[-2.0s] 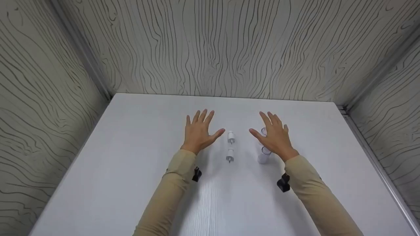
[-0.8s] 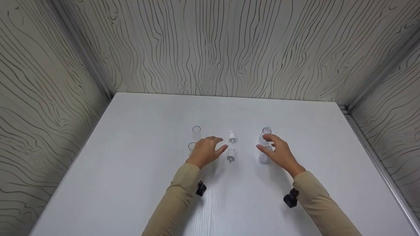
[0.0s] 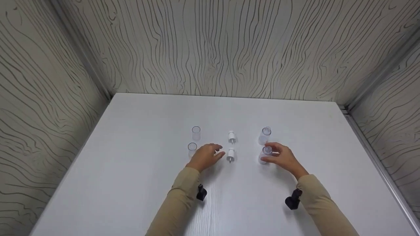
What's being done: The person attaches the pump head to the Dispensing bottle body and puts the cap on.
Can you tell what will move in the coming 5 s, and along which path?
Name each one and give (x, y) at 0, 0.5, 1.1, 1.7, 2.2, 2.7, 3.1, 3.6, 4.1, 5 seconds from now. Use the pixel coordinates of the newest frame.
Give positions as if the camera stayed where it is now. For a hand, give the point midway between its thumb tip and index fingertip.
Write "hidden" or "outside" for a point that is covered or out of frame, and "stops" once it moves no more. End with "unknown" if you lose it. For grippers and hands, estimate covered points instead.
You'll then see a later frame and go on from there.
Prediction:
white pump head: (231, 155) (231, 155) (231, 155) (231, 154) (231, 153) (231, 153) (231, 152) (229, 151) (229, 150) (228, 145)
clear dispensing bottle body: (265, 155) (265, 155) (266, 155) (265, 155) (266, 153) (265, 154) (265, 154) (263, 154) (260, 155) (251, 155)
left hand: (229, 157) (228, 160) (233, 158) (235, 157) (237, 158) (236, 158) (236, 158) (235, 157) (235, 157) (234, 151)
right hand: (268, 157) (267, 161) (268, 161) (269, 160) (269, 158) (268, 160) (268, 159) (266, 159) (263, 160) (254, 160)

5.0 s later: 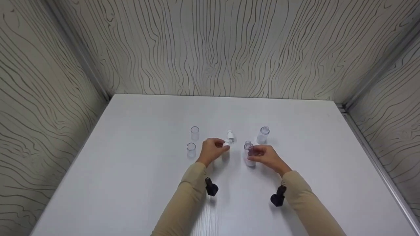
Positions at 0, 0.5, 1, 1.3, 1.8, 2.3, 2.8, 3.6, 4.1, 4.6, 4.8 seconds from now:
white pump head: (226, 145) (226, 142) (226, 139) (226, 137) (227, 136) (229, 135) (230, 136) (231, 140) stops
clear dispensing bottle body: (249, 154) (246, 155) (242, 155) (241, 155) (239, 156) (237, 156) stops
left hand: (233, 150) (231, 148) (232, 144) (232, 144) (233, 142) (235, 142) (236, 143) (237, 147) stops
right hand: (253, 160) (250, 160) (246, 160) (244, 159) (242, 160) (241, 160) stops

